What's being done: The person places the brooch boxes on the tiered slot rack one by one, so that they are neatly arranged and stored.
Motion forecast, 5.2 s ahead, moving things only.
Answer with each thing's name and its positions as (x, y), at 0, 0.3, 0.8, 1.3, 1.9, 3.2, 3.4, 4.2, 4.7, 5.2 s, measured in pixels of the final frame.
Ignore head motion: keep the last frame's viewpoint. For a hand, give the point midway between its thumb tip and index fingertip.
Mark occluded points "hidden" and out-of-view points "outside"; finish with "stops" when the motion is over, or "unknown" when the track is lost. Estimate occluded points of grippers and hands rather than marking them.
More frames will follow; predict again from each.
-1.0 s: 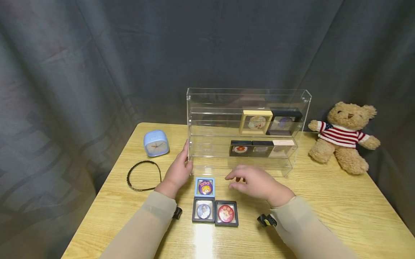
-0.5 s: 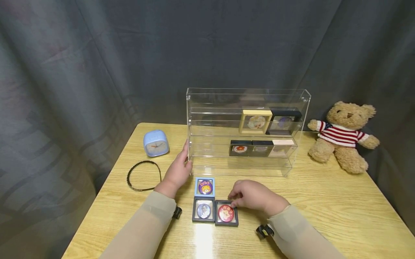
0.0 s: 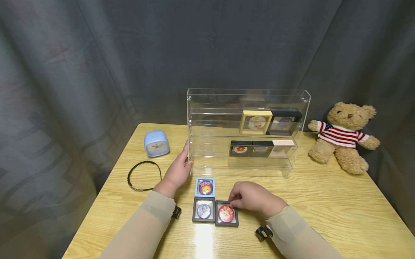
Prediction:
black box with red brooch: (226, 214) (228, 211) (227, 193) (227, 148) (229, 139) (270, 161) (273, 162) (276, 166) (275, 167) (273, 167)
right hand: (233, 206) (234, 203) (233, 187) (239, 145) (239, 135) (283, 158) (286, 161) (287, 166) (287, 167) (270, 164)

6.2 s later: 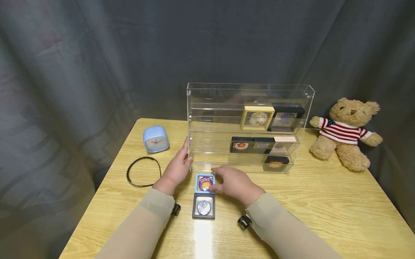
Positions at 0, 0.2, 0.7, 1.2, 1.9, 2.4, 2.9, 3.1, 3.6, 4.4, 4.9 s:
light blue box with purple brooch: (205, 183) (205, 184) (207, 186) (216, 182) (245, 153) (260, 154) (262, 160) (261, 162) stops
right hand: (212, 181) (211, 183) (213, 187) (221, 179) (253, 149) (269, 150) (272, 157) (270, 159) (270, 161) (237, 173) (216, 199)

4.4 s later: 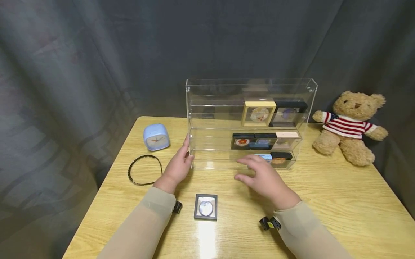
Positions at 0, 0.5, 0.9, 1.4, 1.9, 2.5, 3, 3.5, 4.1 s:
black box with blue portrait brooch: (206, 207) (206, 207) (206, 207) (207, 210) (214, 192) (231, 163) (241, 152) (243, 154) (243, 160)
right hand: (238, 171) (217, 196) (213, 207) (214, 209) (220, 190) (239, 160) (250, 151) (250, 153) (250, 157)

